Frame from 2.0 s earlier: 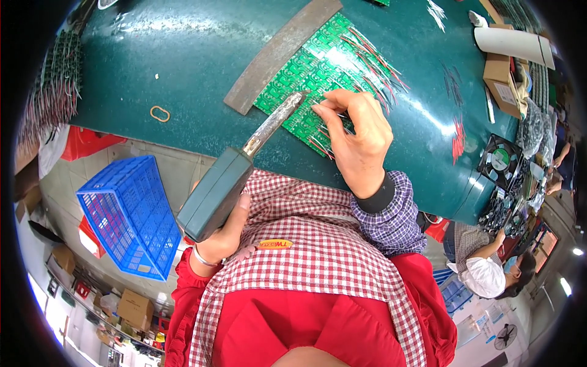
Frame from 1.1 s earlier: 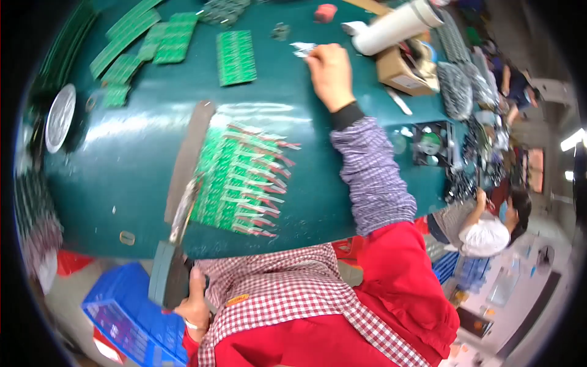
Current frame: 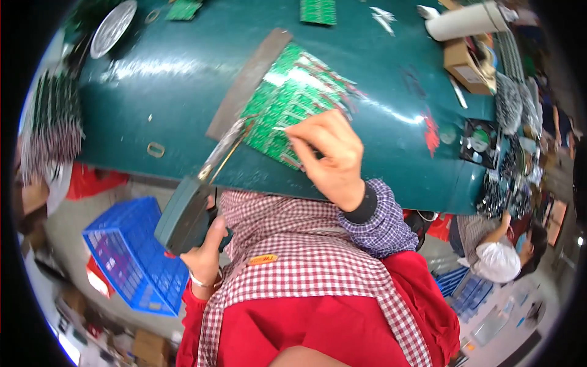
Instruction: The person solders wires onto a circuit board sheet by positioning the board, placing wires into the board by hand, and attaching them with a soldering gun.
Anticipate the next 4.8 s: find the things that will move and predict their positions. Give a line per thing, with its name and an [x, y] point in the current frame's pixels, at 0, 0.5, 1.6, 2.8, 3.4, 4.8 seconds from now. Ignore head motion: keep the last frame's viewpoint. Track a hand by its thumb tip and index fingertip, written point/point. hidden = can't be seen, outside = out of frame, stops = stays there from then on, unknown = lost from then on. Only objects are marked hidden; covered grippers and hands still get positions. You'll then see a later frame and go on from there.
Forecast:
dark green soldering gun: [193, 200] [212, 211] [217, 214] hidden [212, 219] [217, 222]
small bunch of white wires: [282, 129] [281, 136] [279, 136] [279, 136] [278, 148] hidden
left hand: [219, 220]/[200, 198] [230, 231]/[217, 211] [232, 229]/[223, 217] unknown
right hand: [296, 136]/[294, 131] [292, 146]/[290, 142] [291, 147]/[290, 143] [292, 148]/[291, 142] [292, 156]/[289, 150] unknown

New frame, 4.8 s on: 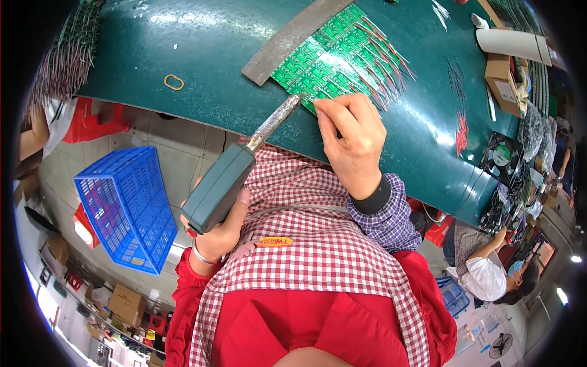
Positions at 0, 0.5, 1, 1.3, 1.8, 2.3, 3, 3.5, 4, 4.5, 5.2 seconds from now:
dark green soldering gun: [228, 174] [232, 174] [214, 167] [124, 81] [123, 21] [181, 67] [186, 62] [188, 62] [191, 62] [200, 60] [196, 74]
small bunch of white wires: hidden [311, 102] [309, 98] [315, 106] [306, 106] [315, 118] stops
small bunch of black wires: [456, 80] [456, 80] [456, 80] [456, 80] [456, 80] [456, 80] [455, 82] [455, 83] [450, 79] [461, 81] [437, 80]
left hand: [244, 195]/[235, 177] [244, 195]/[238, 181] [235, 185]/[224, 167] [157, 90]/[137, 84] [159, 39]/[140, 26] [212, 93]/[194, 71] [209, 89]/[195, 71] [219, 87]/[205, 68] [220, 87]/[208, 73] [228, 87]/[214, 71] [224, 99]/[211, 82]

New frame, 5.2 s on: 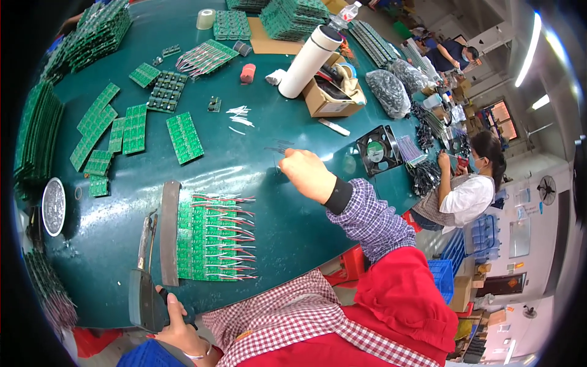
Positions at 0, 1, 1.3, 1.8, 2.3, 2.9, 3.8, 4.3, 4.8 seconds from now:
dark green soldering gun: [144, 288] [170, 284] [180, 289] [188, 287] [184, 287] [186, 287] [187, 290] stops
small bunch of black wires: [278, 167] [207, 210] [208, 214] [208, 214] [207, 213] [208, 214] [208, 214] [209, 214] [212, 218]
left hand: [169, 295]/[155, 288] [196, 295]/[177, 283] [202, 302]/[182, 287] [207, 298]/[197, 291] [203, 297]/[193, 292] [205, 297]/[196, 292] [207, 301]/[195, 294] stops
right hand: [291, 170]/[290, 170] [225, 211]/[218, 207] [227, 217]/[219, 213] stops

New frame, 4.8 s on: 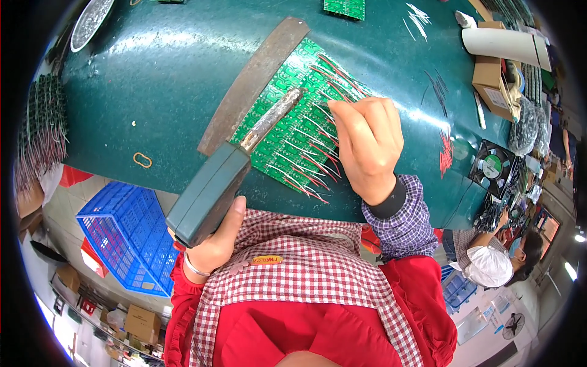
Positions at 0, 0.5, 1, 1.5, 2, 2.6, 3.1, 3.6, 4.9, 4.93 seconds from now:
dark green soldering gun: [220, 178] [222, 182] [228, 181] [217, 185] [215, 188] [218, 193] [222, 194] [215, 197] [216, 205] [216, 205]
small bunch of black wires: [325, 104] [313, 107] [313, 107] [313, 106] [316, 111] [304, 117] [305, 117] [305, 117] [298, 128] [298, 129]
left hand: [239, 202]/[230, 187] [238, 206]/[230, 193] [241, 207]/[231, 192] [235, 208]/[227, 194] [234, 209]/[225, 197] [235, 218]/[226, 201] [235, 215]/[227, 204] [233, 218]/[224, 206] [232, 227]/[225, 215] [231, 227]/[225, 215]
right hand: [338, 116]/[336, 103] [327, 124]/[324, 112] [326, 124]/[323, 112] [325, 123]/[323, 112] [329, 124]/[327, 112] [318, 132]/[315, 123] [319, 132]/[316, 123] [319, 132]/[317, 124] [311, 141]/[309, 135] [311, 141]/[309, 136]

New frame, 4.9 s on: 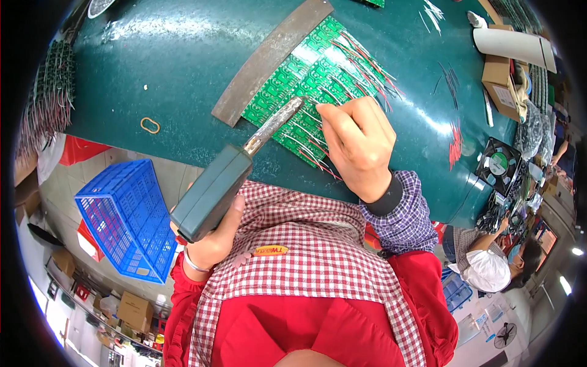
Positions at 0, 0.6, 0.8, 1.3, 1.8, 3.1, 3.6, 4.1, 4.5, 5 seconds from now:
dark green soldering gun: [223, 178] [221, 179] [219, 180] [226, 178] [218, 180] [221, 188] [211, 192] [207, 188] [191, 184] [204, 187]
short black wire: hidden hidden hidden hidden hidden hidden hidden hidden [434, 81] [389, 83]
left hand: [236, 203]/[231, 189] [238, 203]/[228, 186] [237, 203]/[227, 187] [239, 201]/[232, 186] [238, 206]/[226, 186] [236, 210]/[229, 197] [234, 215]/[221, 198] [232, 207]/[217, 186] [216, 200]/[199, 179] [229, 210]/[210, 184]
right hand: [327, 118]/[326, 110] [326, 116]/[326, 109] [325, 117]/[326, 109] [326, 118]/[326, 108] [325, 116]/[326, 108] [321, 122]/[321, 118] [319, 123]/[318, 119] [321, 126]/[323, 120] [432, 85]/[440, 86] [397, 95]/[402, 91]

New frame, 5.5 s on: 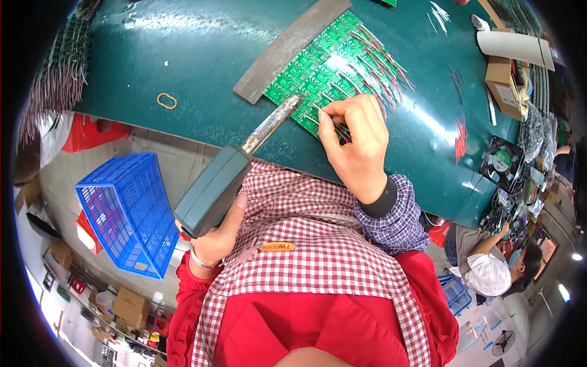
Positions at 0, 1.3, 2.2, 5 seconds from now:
dark green soldering gun: [222, 178] [222, 182] [205, 172] [223, 191]
short black wire: hidden hidden [445, 66] [306, 114]
left hand: [242, 200]/[231, 183] [242, 203]/[231, 188] [226, 191]/[213, 170] [240, 212]/[230, 199]
right hand: [325, 116]/[333, 117] [324, 114]/[331, 115] [445, 68]/[450, 69] [315, 123]/[322, 121]

